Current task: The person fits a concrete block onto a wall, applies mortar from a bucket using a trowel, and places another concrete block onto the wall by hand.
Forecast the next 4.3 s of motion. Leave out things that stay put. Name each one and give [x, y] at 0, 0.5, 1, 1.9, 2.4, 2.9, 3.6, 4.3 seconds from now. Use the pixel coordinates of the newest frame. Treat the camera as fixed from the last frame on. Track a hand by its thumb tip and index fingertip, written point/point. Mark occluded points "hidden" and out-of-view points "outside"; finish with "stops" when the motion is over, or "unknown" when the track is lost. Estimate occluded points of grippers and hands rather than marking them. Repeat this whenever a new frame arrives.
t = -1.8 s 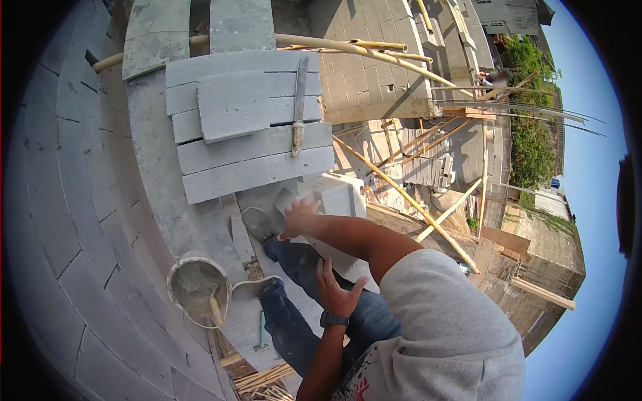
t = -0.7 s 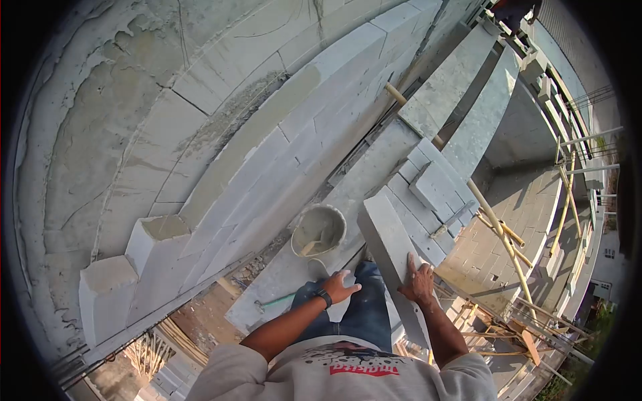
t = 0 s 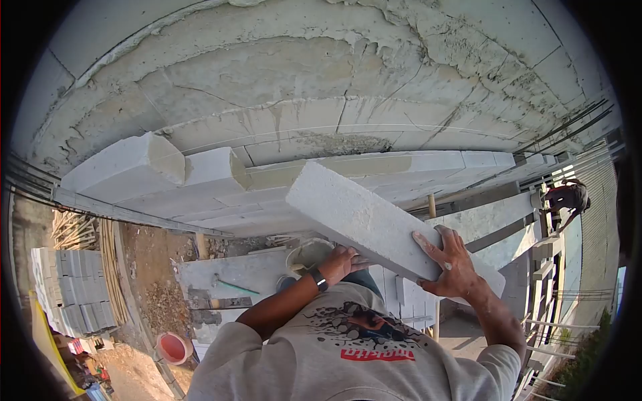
long light gray concrete block: [386, 231] [364, 159] [345, 150] [333, 149] [342, 157] [333, 146] [321, 155] [317, 156]
left hand: [351, 248]/[362, 242] [343, 187]/[362, 177] [338, 175]/[358, 156] [317, 172]/[338, 156] [322, 175]/[340, 160] [315, 167]/[331, 154] [313, 129]/[314, 154] [298, 141]/[283, 161]
right hand: [425, 283]/[415, 236] [425, 180]/[393, 156] [415, 163]/[383, 149] [386, 168]/[359, 152] [390, 179]/[363, 164] [380, 165]/[353, 146] [350, 156]/[327, 134] [342, 162]/[319, 144]

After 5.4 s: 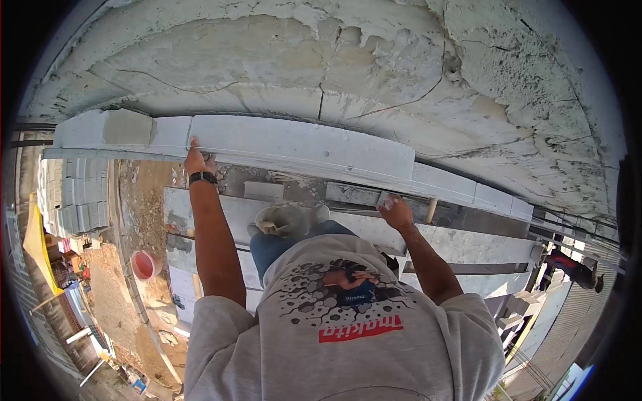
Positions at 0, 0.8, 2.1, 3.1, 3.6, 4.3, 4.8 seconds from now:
right hand: [377, 207]/[388, 197] [376, 184]/[381, 168] [376, 182]/[379, 165] [374, 184]/[383, 166] stops

